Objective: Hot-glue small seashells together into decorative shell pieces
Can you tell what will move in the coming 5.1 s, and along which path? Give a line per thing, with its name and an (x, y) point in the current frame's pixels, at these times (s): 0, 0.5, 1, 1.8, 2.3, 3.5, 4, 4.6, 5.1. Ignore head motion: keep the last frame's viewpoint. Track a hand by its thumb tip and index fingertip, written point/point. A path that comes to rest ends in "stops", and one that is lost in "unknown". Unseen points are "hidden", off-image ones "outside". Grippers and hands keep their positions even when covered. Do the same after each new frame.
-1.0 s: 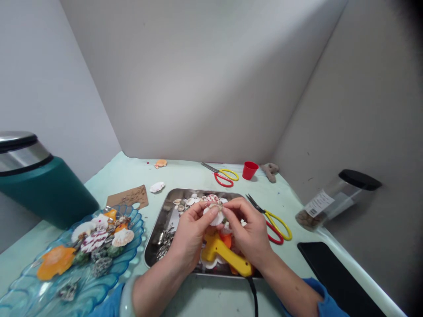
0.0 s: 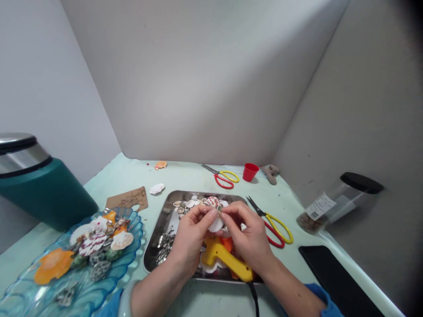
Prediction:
white and pink scallop shell with metal fitting: (215, 221) (214, 219) (204, 213) (200, 210) (201, 209) (205, 214) (204, 212) stops
yellow hot glue gun: (222, 254) (222, 254) (220, 257) (250, 206) (242, 225) (241, 226) stops
left hand: (219, 210)/(216, 213) (223, 213)/(218, 210) (209, 205)/(205, 206) (205, 206)/(202, 204) (207, 204)/(204, 205) (212, 208)/(209, 210) (209, 207)/(208, 209) (207, 205)/(205, 208) (207, 203)/(205, 205)
right hand: (223, 214)/(223, 220) (226, 214)/(224, 216) (218, 238)/(226, 246) (236, 222)/(233, 208) (232, 237)/(222, 229) (229, 239)/(220, 232) (227, 241)/(219, 239) (227, 241)/(219, 236) (227, 241)/(221, 241)

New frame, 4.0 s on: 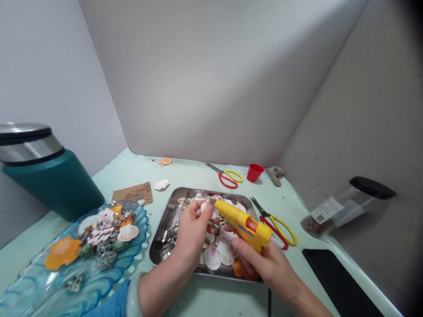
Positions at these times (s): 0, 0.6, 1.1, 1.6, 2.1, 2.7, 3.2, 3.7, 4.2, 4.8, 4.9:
right hand: (233, 238)/(225, 236) (234, 238)/(225, 233) (234, 238)/(227, 238) (232, 242)/(230, 250) (233, 242)/(227, 244) (236, 237)/(228, 230) stops

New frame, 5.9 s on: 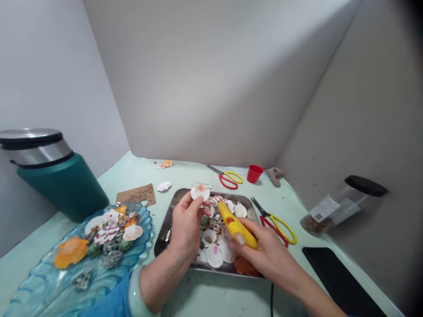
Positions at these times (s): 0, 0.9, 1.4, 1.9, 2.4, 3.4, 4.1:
white and pink scallop shell with metal fitting: (200, 193) (220, 207) (220, 213) stops
yellow hot glue gun: (235, 228) (228, 249) stops
left hand: (206, 195)/(204, 193) (223, 205)/(218, 198) (224, 205)/(226, 205) (225, 207)/(226, 206) (228, 208)/(227, 207) (222, 203)/(223, 203) (220, 203)/(223, 204)
right hand: (230, 241)/(229, 226) (233, 200)/(235, 212) (232, 202)/(235, 214) (234, 205)/(241, 217) (235, 205)/(243, 218) (229, 204)/(230, 209) (231, 208)/(234, 214)

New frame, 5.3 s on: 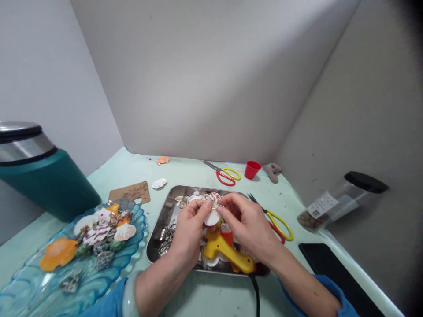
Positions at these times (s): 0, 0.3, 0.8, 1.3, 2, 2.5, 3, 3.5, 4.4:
white and pink scallop shell with metal fitting: (212, 216) (212, 216) (215, 215) (214, 217) (215, 211) (215, 206) (219, 208) stops
left hand: (214, 200)/(214, 208) (215, 200)/(215, 206) (216, 199)/(218, 206) (217, 202)/(216, 208) (216, 199)/(219, 199) (214, 199)/(218, 200) (221, 205)/(221, 203) (224, 206)/(221, 208) (223, 207)/(222, 209)
right hand: (220, 207)/(220, 208) (223, 208)/(215, 209) (224, 206)/(218, 208) (222, 207)/(216, 209) (222, 207)/(224, 213) (225, 207)/(218, 204) (225, 201)/(222, 199) (225, 201)/(223, 203) (227, 202)/(225, 207)

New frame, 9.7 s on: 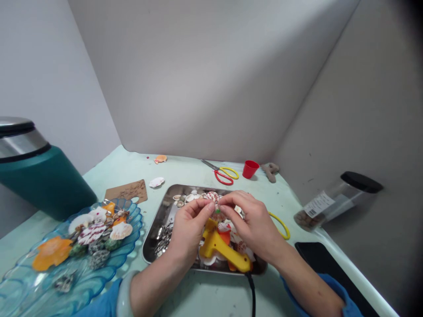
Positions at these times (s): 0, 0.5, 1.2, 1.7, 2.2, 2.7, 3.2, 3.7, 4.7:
white and pink scallop shell with metal fitting: (217, 210) (219, 210) (225, 212) (216, 200) (218, 202) (215, 203) (216, 205) (215, 205) (212, 207)
left hand: (217, 205)/(216, 205) (213, 200)/(215, 199) (217, 208)/(218, 195) (219, 205)/(220, 201) (223, 208)/(221, 207) (223, 207)/(221, 204) (224, 210)/(221, 211) (225, 209)/(221, 207) (223, 209)/(221, 210)
right hand: (224, 207)/(219, 209) (224, 203)/(220, 203) (227, 202)/(225, 199) (223, 206)/(221, 209) (223, 206)/(225, 214) (225, 205)/(226, 217) (223, 207)/(226, 215) (224, 205)/(229, 217) (224, 203)/(231, 217)

